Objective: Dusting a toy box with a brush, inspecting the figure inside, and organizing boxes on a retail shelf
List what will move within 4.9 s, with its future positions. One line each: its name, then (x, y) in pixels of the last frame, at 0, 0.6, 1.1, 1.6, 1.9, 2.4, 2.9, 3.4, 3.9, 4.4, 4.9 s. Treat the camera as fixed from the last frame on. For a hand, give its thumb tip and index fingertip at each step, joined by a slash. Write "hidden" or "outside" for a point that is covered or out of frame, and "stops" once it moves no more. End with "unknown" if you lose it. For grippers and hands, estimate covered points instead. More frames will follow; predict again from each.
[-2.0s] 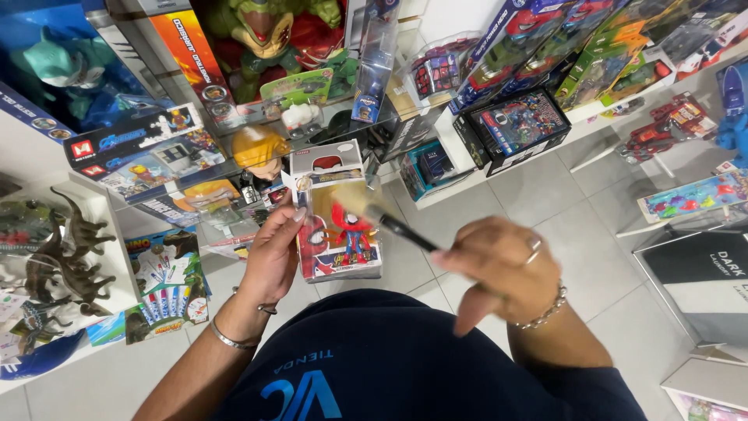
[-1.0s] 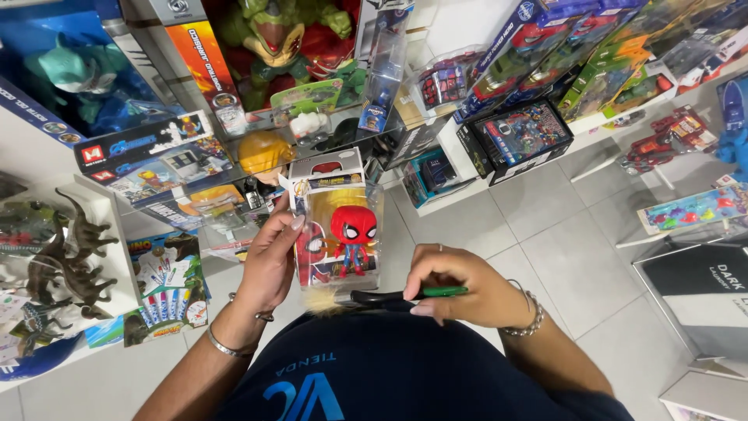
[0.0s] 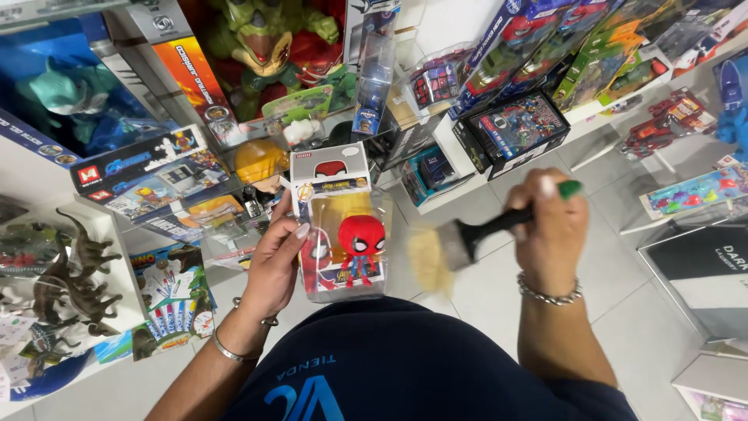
Spider-Man window box: (335, 215) (338, 219) (333, 221) (337, 227) (335, 229) (334, 234) (312, 235) (301, 238) (303, 241) (345, 217) (377, 213)
Spider-Man figure: (361, 246) (366, 246) (388, 230) (409, 212) (402, 231) (355, 259) (324, 256) (321, 255) (310, 259) (352, 226) (384, 221)
paintbrush with black and green handle: (473, 237) (477, 248) (444, 216) (429, 236) (453, 217) (467, 235) (445, 249) (371, 247) (477, 255) (522, 212) hidden
clear plastic figure tray: (348, 248) (349, 248) (345, 247) (348, 249) (346, 250) (342, 260) (323, 262) (311, 264) (303, 268) (348, 237) (385, 231)
left hand: (303, 231)/(304, 245) (309, 229)/(313, 241) (298, 236)/(301, 249) (302, 235)/(303, 250) (299, 235)/(303, 249) (303, 241)/(307, 253) (276, 243)/(281, 259) (271, 242)/(273, 258) (257, 245)/(268, 250) (311, 220)/(314, 223) (351, 221)/(352, 221)
right hand: (549, 177)/(530, 194) (383, 261)/(369, 225) (406, 239)/(392, 189) (414, 227)/(415, 165) (413, 246)/(411, 194) (360, 261)/(355, 235) (333, 262)/(323, 228) (331, 254)/(358, 215) (439, 215)/(466, 203) (487, 160)/(541, 137) (503, 143)/(544, 114)

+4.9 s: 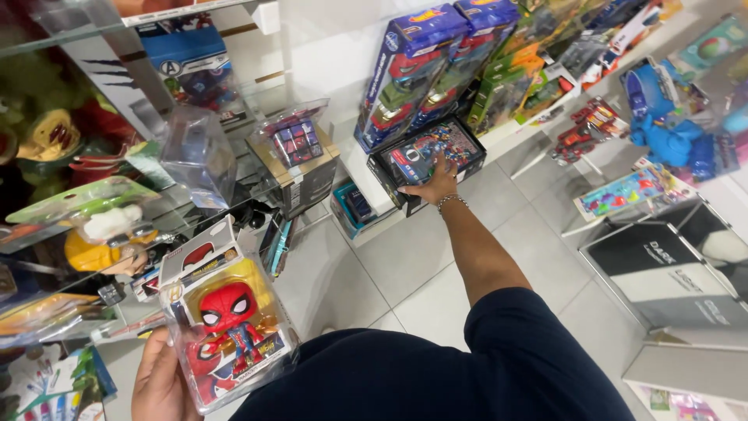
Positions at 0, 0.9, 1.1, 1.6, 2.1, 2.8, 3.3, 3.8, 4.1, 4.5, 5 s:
Spider-Man window box: (222, 311) (232, 314) (238, 312) (244, 299) (237, 300) (241, 299) (247, 294) (195, 324) (175, 342) (169, 359) (181, 362)
Spider-Man figure: (233, 319) (241, 319) (245, 316) (253, 302) (249, 302) (251, 299) (260, 298) (220, 323) (200, 341) (189, 367) (207, 395)
paintbrush with black and green handle: hidden hidden hidden (438, 234) (424, 214) (420, 216) (431, 270) (296, 392) (278, 404) (270, 412) outside
clear plastic figure tray: (234, 332) (242, 331) (248, 328) (255, 314) (250, 314) (253, 312) (259, 309) (215, 337) (195, 356) (180, 383) (202, 404)
clear plastic cover: hidden hidden hidden hidden (417, 154) (413, 160) (417, 183) (219, 330) (182, 361) (182, 378) (201, 400)
left hand: (179, 333)/(186, 328) (185, 338)/(195, 337) (191, 335)/(201, 334) (202, 319)/(212, 322) (198, 321)/(205, 322) (200, 318)/(208, 320) (202, 310)/(209, 315) (147, 333)/(157, 346) (127, 352)/(136, 367) (121, 375)/(134, 389) (146, 381)/(152, 382)
right hand: (400, 190)/(443, 152) (401, 180)/(439, 149) (400, 184)/(431, 142) (418, 170)/(448, 177) (409, 160)/(438, 173) (428, 174)/(427, 173) (442, 205)/(441, 217) (255, 334)/(263, 333) (220, 370)/(243, 356) (200, 381)/(230, 351) (212, 385)/(220, 346)

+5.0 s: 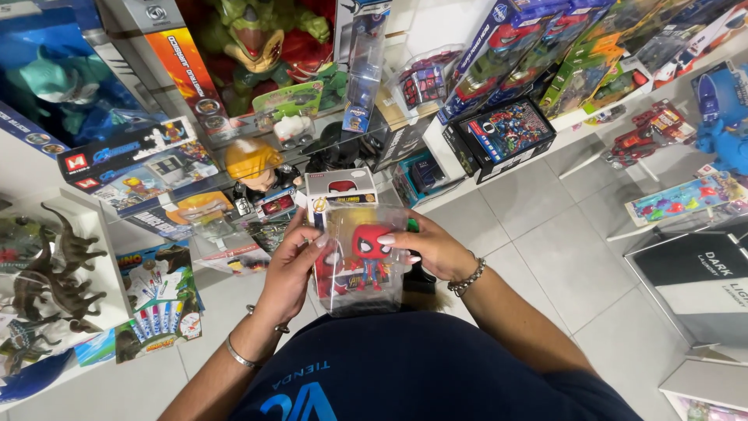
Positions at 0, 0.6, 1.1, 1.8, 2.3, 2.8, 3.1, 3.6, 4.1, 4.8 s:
Spider-Man window box: (346, 230) (338, 227) (371, 251) (380, 249) (374, 252) (375, 248) (373, 243) (373, 232) (362, 221) (377, 228)
Spider-Man figure: (372, 251) (402, 233) (478, 154) (427, 166) (412, 186) (415, 194) (395, 212) (375, 247) (369, 240) hidden
paintbrush with black and green handle: (418, 276) (438, 273) (479, 212) (456, 214) (449, 227) (451, 242) (452, 211) (450, 190) (430, 216) (429, 253)
clear plastic figure tray: (363, 261) (399, 242) (473, 157) (427, 154) (410, 169) (407, 176) (397, 199) hidden hidden hidden
clear plastic cover: (363, 257) (400, 239) (474, 151) (429, 150) (412, 171) (409, 180) (398, 203) hidden hidden hidden
left hand: (323, 238)/(322, 243) (323, 242)/(314, 236) (348, 283)/(310, 195) (357, 267)/(326, 195) (352, 260)/(328, 203) (357, 265)/(329, 206) (358, 263)/(329, 203) (353, 243)/(325, 190) (343, 230)/(307, 173) (361, 258)/(348, 228)
right hand: (381, 240)/(378, 221) (415, 213)/(409, 211) (497, 142)/(502, 153) (442, 172)/(448, 144) (424, 202)/(431, 168) (432, 210)/(425, 177) (414, 232)/(419, 194) (415, 205)/(410, 155) (433, 196)/(412, 182) (435, 194)/(406, 182)

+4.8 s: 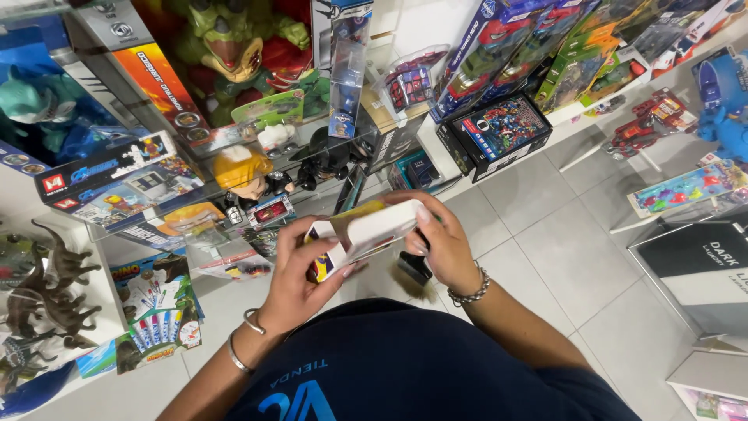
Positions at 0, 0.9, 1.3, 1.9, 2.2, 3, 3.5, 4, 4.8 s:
Spider-Man window box: (360, 240) (339, 243) (347, 242) (343, 244) (315, 265) (234, 341) (212, 361) (276, 398) (278, 409)
Spider-Man figure: hidden hidden hidden hidden hidden hidden (227, 380) (287, 392) (289, 408)
paintbrush with black and green handle: (414, 264) (426, 253) (428, 249) (425, 253) (411, 260) (337, 280) (342, 311) (347, 347) (348, 351)
left hand: (347, 270)/(332, 241) (362, 262)/(358, 257) (365, 274)/(348, 251) (347, 299)/(353, 276) (345, 315)/(353, 319) (255, 387)/(270, 349) (193, 349)/(115, 282) (245, 360)/(234, 308) (241, 380)/(252, 325)
right hand: (417, 204)/(389, 191) (402, 212)/(381, 204) (400, 217)/(394, 211) (405, 230)/(403, 227) (384, 247)/(381, 243) (285, 274)/(280, 265) (250, 380)/(229, 273) (308, 387)/(294, 306) (304, 396)/(298, 306)

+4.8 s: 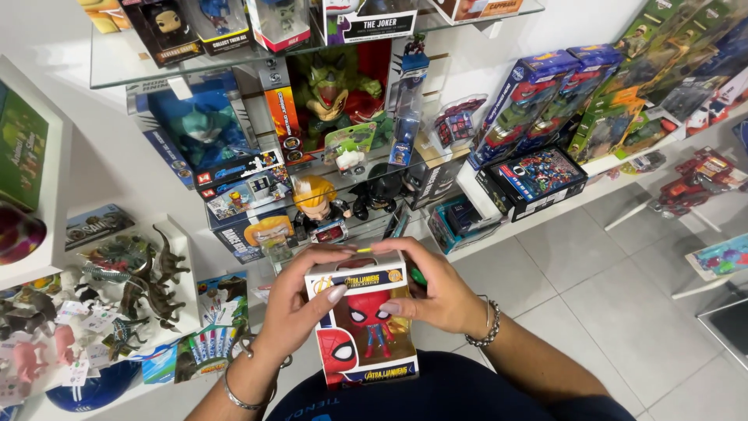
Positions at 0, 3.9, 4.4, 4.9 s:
Spider-Man window box: (362, 319) (411, 238) (417, 219) (422, 221)
Spider-Man figure: (370, 319) (416, 230) (423, 212) (429, 216)
paintbrush with black and green handle: (417, 280) hidden hidden (465, 216)
right hand: (384, 307)/(379, 247) (429, 238)/(423, 206) (434, 223)/(430, 187) (437, 226)/(437, 187)

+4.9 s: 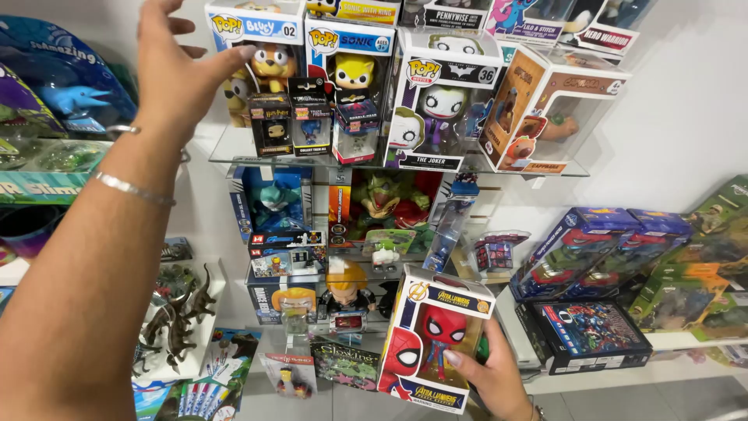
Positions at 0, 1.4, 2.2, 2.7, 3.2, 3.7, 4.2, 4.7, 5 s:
Spider-Man window box: (436, 339) (443, 346) (412, 324) outside outside outside outside outside outside
Spider-Man figure: (444, 336) (448, 344) (421, 338) outside outside outside outside outside outside
paintbrush with black and green handle: (482, 349) (490, 361) (468, 342) (455, 382) (466, 416) outside outside stops
Bluey Funko Pop box: (257, 61) (259, 60) (233, 65) stops
left hand: (245, 49)/(183, 4) (261, 60)/outside (373, 375)/(372, 293) (159, 19)/outside outside outside outside outside outside
right hand: (448, 349)/(460, 309) (456, 359)/(466, 316) (429, 359)/(445, 295) (422, 350)/(428, 313) (442, 375)/(448, 345) (451, 399)/(457, 372) (436, 410)/(446, 381) stops

